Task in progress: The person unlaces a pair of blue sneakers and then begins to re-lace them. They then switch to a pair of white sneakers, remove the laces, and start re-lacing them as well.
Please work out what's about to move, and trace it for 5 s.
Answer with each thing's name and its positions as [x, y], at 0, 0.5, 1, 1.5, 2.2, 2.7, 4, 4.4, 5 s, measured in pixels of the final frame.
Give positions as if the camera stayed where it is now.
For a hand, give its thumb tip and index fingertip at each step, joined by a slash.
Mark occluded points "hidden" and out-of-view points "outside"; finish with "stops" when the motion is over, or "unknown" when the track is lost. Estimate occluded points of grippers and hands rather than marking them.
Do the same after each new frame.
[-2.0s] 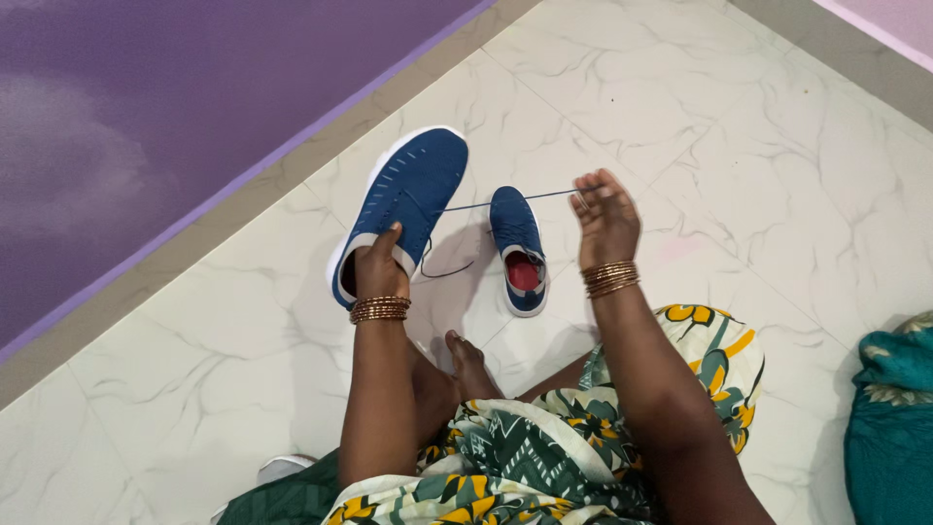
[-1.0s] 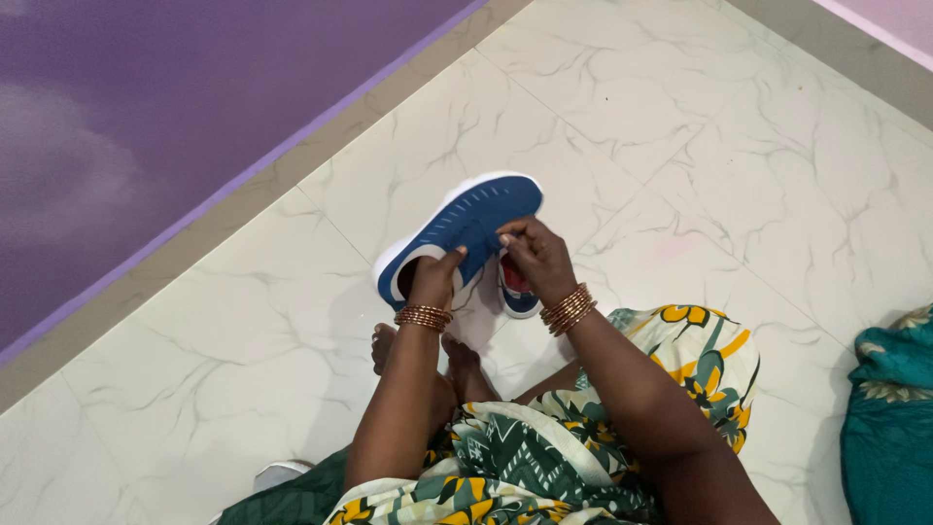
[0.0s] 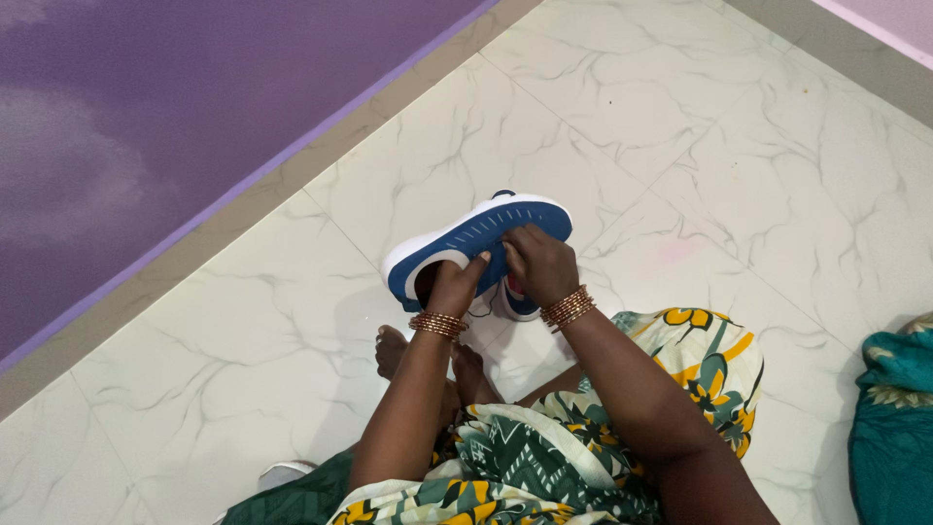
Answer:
blue sneaker with white sole: [477, 241] [476, 241] [480, 237] [481, 237] [481, 235] [491, 234] [431, 209] [436, 208] [478, 218]
dark blue shoelace: [499, 255] [497, 256] [496, 254] [494, 255] [490, 254] [487, 265] [435, 233] [456, 250] [493, 235]
left hand: [487, 256]/[487, 249] [486, 253]/[486, 248] [479, 248]/[472, 242] [480, 247]/[473, 240] [478, 246]/[475, 239] [473, 240]/[488, 245] [406, 224]/[435, 218] [413, 229]/[429, 218] [468, 257]/[477, 253]
right hand: [506, 247]/[507, 237] [505, 246]/[505, 239] [502, 246]/[509, 239] [501, 244]/[506, 237] [496, 249]/[501, 242] [492, 259]/[490, 249] [437, 463]/[439, 460] [514, 258]/[514, 256] [537, 235]/[527, 230]

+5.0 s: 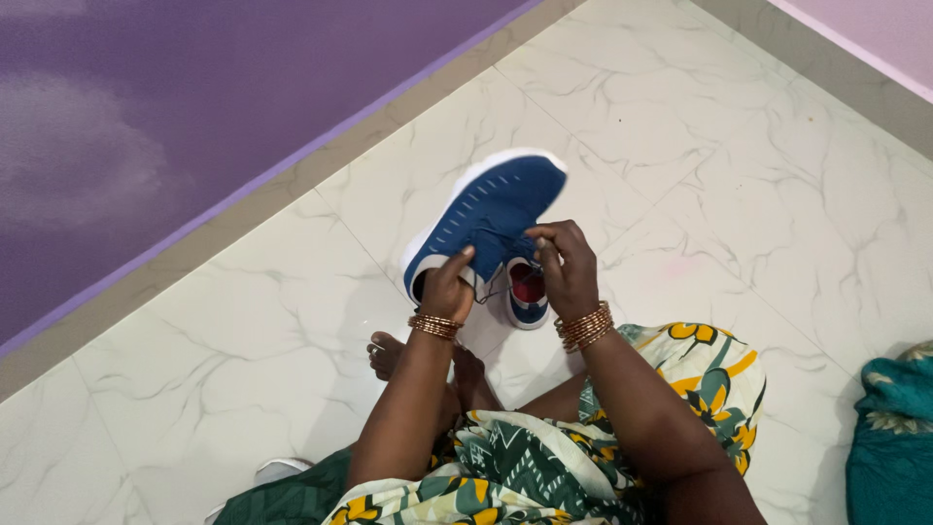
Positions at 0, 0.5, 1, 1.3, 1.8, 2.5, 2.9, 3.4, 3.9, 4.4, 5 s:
blue sneaker with white sole: [484, 223] [503, 238] [494, 233] [480, 227] [458, 220] [474, 231] [481, 232] stops
dark blue shoelace: [500, 239] [518, 256] [513, 243] [498, 237] [504, 243] [485, 238] stops
left hand: [472, 260]/[481, 258] [497, 263]/[505, 259] [462, 240]/[480, 234] [440, 234]/[460, 224] [437, 238]/[446, 225] [453, 246]/[459, 232] [461, 249]/[465, 235] [462, 250]/[468, 239] [464, 249]/[469, 247] [466, 249]/[471, 247] [478, 251]/[467, 258]
right hand: [542, 242]/[533, 236] [526, 243]/[537, 243] [555, 231]/[545, 221] [553, 227]/[550, 214] [650, 196]/[651, 184] [508, 265]/[506, 256] stops

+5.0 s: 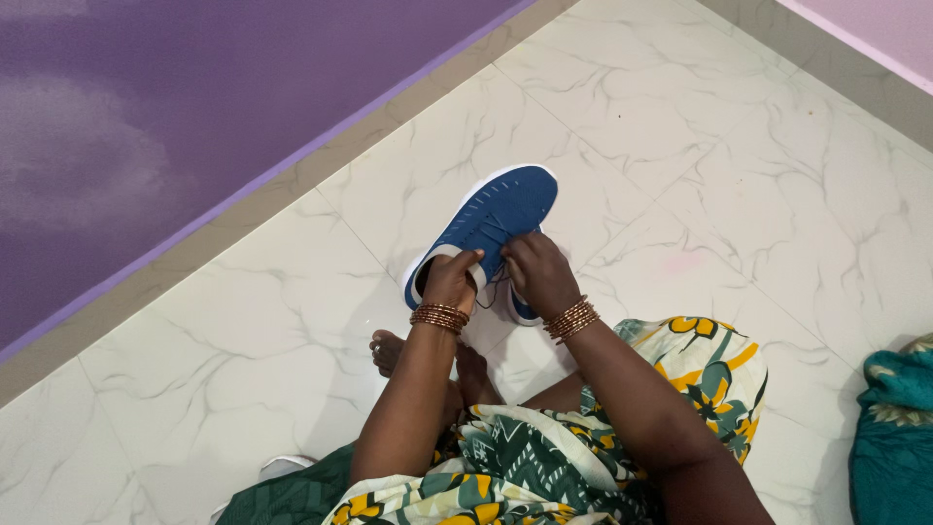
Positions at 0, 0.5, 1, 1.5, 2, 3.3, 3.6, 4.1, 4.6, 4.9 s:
blue sneaker with white sole: [480, 235] [483, 235] [484, 236] [483, 235] [483, 235] [471, 273] [468, 273] [468, 265] [469, 245] [474, 237]
dark blue shoelace: [493, 239] [493, 239] [495, 240] [493, 240] [494, 241] [488, 307] [485, 308] [485, 301] [478, 283] [479, 276]
left hand: [481, 248]/[469, 255] [477, 252]/[476, 250] [479, 248]/[475, 253] [478, 253]/[477, 250] [479, 250]/[478, 242] [456, 268]/[448, 286] [469, 283]/[452, 304] [468, 279]/[451, 296] [465, 265]/[444, 279] [467, 259]/[450, 279]
right hand: [509, 260]/[508, 252] [508, 266]/[505, 256] [511, 263]/[509, 253] [509, 264]/[507, 253] [509, 264]/[509, 254] [481, 280]/[479, 275] [481, 280]/[480, 276] [480, 272]/[479, 272] [479, 262]/[476, 256] [479, 268]/[470, 257]

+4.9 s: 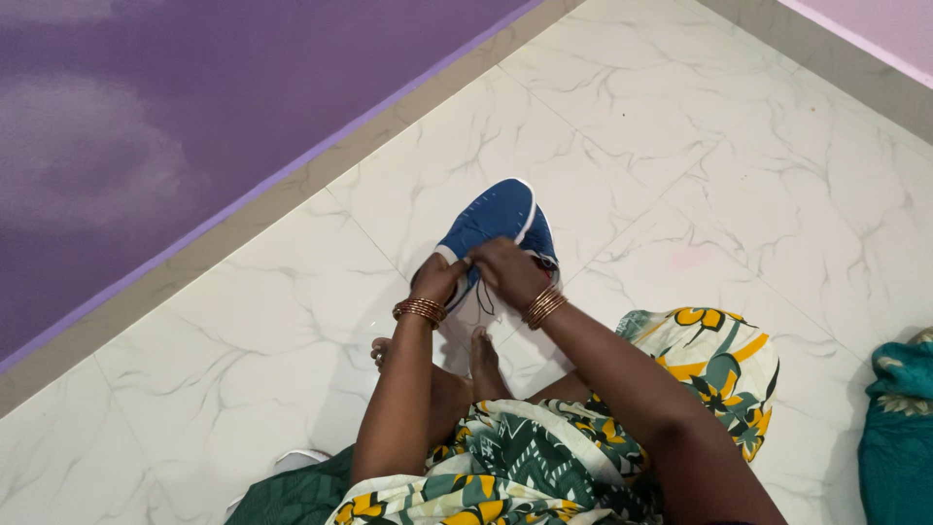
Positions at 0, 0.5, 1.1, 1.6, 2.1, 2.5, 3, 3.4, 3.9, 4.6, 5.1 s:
blue sneaker with white sole: [475, 238] [475, 228] [477, 229] [478, 228] [459, 215] [422, 197] [419, 218] [463, 214] [484, 223] [483, 230] [483, 231]
dark blue shoelace: [481, 277] [482, 248] [487, 245] [489, 230] [476, 218] [446, 200] [465, 203] [475, 233] [487, 236] stops
left hand: [469, 260]/[452, 280] [465, 248]/[445, 266] [468, 246]/[451, 270] [466, 245]/[444, 263] [451, 230]/[432, 256] [419, 223]/[410, 252] [423, 234]/[409, 265] [452, 243]/[453, 242] [477, 253]/[465, 263] [483, 257]/[480, 259] [483, 256]/[481, 262]
right hand: [481, 269]/[472, 258] [498, 242]/[495, 233] [503, 238]/[501, 227] [521, 227]/[513, 219] [498, 254]/[500, 231] [551, 207]/[542, 201] [657, 171]/[660, 160] [507, 241]/[496, 233] [503, 247]/[499, 238] stops

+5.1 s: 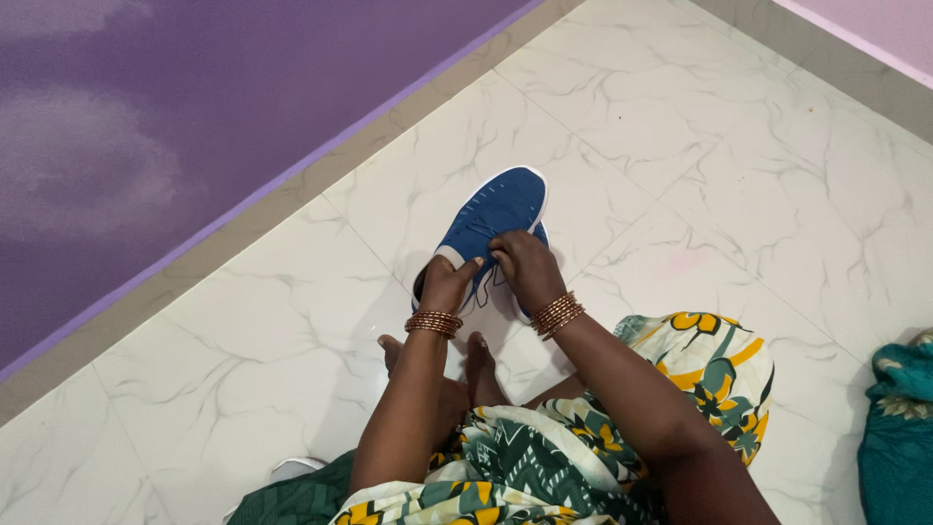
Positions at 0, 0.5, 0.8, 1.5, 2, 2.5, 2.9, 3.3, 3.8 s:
blue sneaker with white sole: [481, 235] [484, 235] [484, 229] [476, 224] [432, 204] [468, 212] [491, 222] [489, 233] [492, 247]
dark blue shoelace: [484, 244] [484, 242] [482, 236] [475, 230] [433, 244] [480, 221] [501, 232] [508, 238] [515, 255]
left hand: [481, 260]/[479, 265] [481, 261]/[474, 274] [480, 255]/[458, 271] [457, 242]/[459, 260] [408, 231]/[420, 247] [455, 241]/[448, 282] [484, 246]/[478, 279] [496, 253]/[485, 291] [509, 266]/[488, 301]
right hand: [496, 253]/[496, 246] [495, 255]/[494, 249] [496, 256]/[493, 247] [475, 279]/[468, 270] [429, 487]/[418, 474] [506, 245]/[505, 225] [514, 243]/[517, 235] [527, 230]/[528, 227] [529, 243]/[529, 244]

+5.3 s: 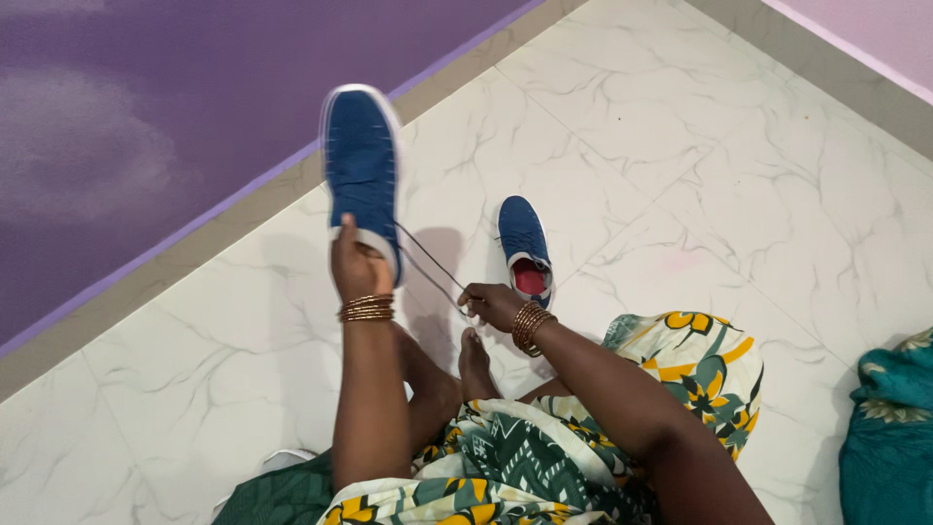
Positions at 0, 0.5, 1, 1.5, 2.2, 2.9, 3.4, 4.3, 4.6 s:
blue sneaker with white sole: [363, 187] [272, 207] [333, 188] [456, 216] [493, 239] [488, 244] [484, 246] [493, 254] [492, 255]
dark blue shoelace: [405, 236] [333, 221] [385, 218] [465, 229] [497, 260] [495, 267] [490, 292] [492, 305] [492, 306]
left hand: [344, 219]/[350, 235] [236, 256]/[262, 231] [295, 237]/[319, 215] [424, 238]/[437, 251] [482, 248]/[481, 260] [487, 251]/[481, 271] [485, 252]/[474, 274] [483, 256]/[486, 262] [482, 259]/[485, 264]
right hand: [469, 300]/[463, 304] [520, 243]/[514, 244] [586, 198]/[584, 195] [530, 231]/[519, 219] [509, 246]/[509, 237] [510, 252]/[507, 243] [508, 254]/[503, 245] [499, 255]/[500, 249] [497, 257]/[498, 251]

